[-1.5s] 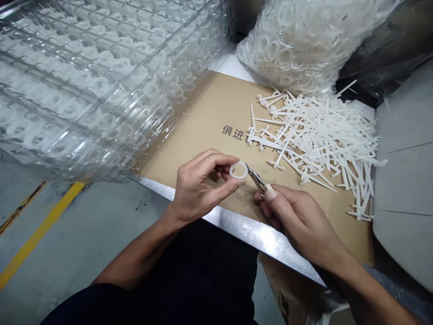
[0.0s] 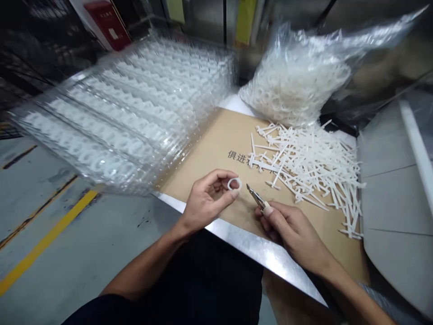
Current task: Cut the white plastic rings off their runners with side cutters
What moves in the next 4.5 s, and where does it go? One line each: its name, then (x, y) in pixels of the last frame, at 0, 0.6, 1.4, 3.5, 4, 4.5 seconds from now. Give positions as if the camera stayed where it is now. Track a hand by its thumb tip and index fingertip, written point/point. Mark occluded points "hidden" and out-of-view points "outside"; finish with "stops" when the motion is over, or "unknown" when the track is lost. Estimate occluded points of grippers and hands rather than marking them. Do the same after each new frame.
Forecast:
side cutters with cream handles: (264, 206) (263, 206) (257, 207) (255, 207) (253, 205) (258, 197)
left hand: (238, 194)/(236, 181) (199, 20)/(202, 20) (218, 49)/(219, 45) unknown
right hand: (263, 204)/(257, 223) (263, 200)/(257, 223) (262, 203)/(268, 226) (251, 214)/(252, 185) (251, 213)/(253, 184) (258, 229)/(256, 212)

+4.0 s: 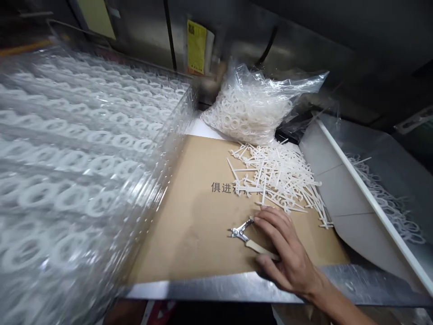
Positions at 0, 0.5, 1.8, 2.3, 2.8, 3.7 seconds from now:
side cutters with cream handles: (252, 237) (254, 225) stops
clear plastic tray: hidden (170, 272) (190, 306) (175, 284) (165, 292) outside
right hand: (258, 252)/(254, 220) (273, 271)/(272, 257) unknown

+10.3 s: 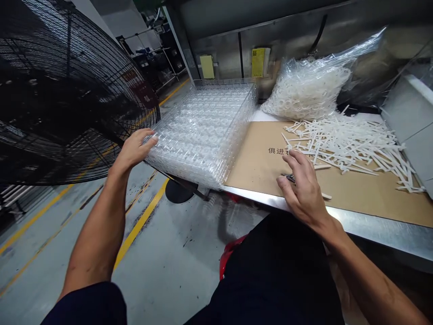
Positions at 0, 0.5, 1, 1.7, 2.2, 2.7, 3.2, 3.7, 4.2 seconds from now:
clear plastic tray: (204, 122) (204, 119) (219, 120) (214, 122) (206, 126) (203, 127) (206, 126) (206, 124) (207, 122)
left hand: (156, 138)/(156, 134) (154, 139)/(153, 132) (226, 96)/(223, 86) (236, 96)/(233, 93) (221, 106)/(217, 101) (221, 103)/(217, 97) (219, 102)/(213, 98) (219, 101)/(213, 98) unknown
right hand: (281, 176)/(282, 157) (340, 190)/(352, 165) (354, 195)/(364, 174) (365, 197)/(374, 175) (354, 198)/(362, 177) (357, 197)/(361, 178) (357, 197)/(362, 176) (359, 196)/(362, 179) (324, 204)/(326, 177)

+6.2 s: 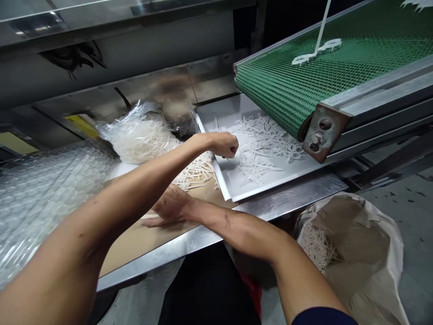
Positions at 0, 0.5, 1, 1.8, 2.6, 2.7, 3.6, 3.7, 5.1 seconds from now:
side cutters with cream handles: hidden (139, 205) (150, 201) (138, 193) (120, 232) (122, 232) (124, 230) (125, 231) (129, 230)
white plastic ring: hidden (113, 191) (129, 230) (118, 226) (103, 233) (101, 233) (106, 232) (106, 232) (111, 230)
white plastic runner: hidden (100, 167) (144, 216) (135, 203) (127, 205) (127, 205) (133, 206) (133, 206) (156, 204)
left hand: (230, 157)/(231, 159) (117, 190)/(132, 170) (134, 231)/(135, 222) (120, 228)/(119, 223) (110, 236)/(100, 228) (108, 237)/(100, 228) (113, 234)/(105, 227) (114, 234)/(105, 226) (117, 234)/(111, 226)

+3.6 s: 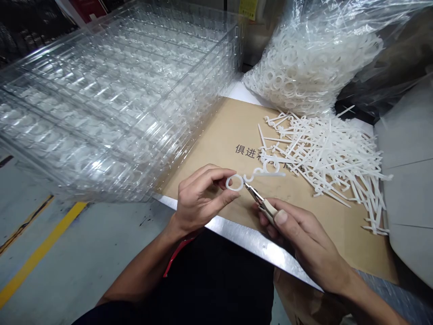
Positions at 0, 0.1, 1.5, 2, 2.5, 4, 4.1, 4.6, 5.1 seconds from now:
side cutters with cream handles: (266, 207) (266, 207) (262, 203) (264, 203) (264, 202) (286, 184) (286, 182) (283, 184) (304, 209)
white plastic ring: (235, 182) (235, 183) (236, 181) (236, 183) (236, 184) (224, 201) (203, 227) hidden hidden
white plastic runner: (267, 167) (266, 167) (324, 207) (324, 207) (324, 207) hidden hidden hidden hidden
left hand: (241, 191)/(238, 175) (241, 191)/(239, 175) (241, 191)/(239, 175) (242, 195)/(238, 175) (244, 196)/(240, 176) (231, 207)/(232, 195) (214, 232)/(216, 220) (51, 171)/(84, 150) (99, 274)/(78, 298)
right hand: (272, 209)/(258, 222) (271, 209)/(259, 222) (266, 207)/(256, 223) (272, 201)/(259, 222) (272, 199)/(253, 213) (298, 196)/(274, 185) (297, 193)/(277, 179) (300, 190)/(275, 178) (297, 216)/(283, 187)

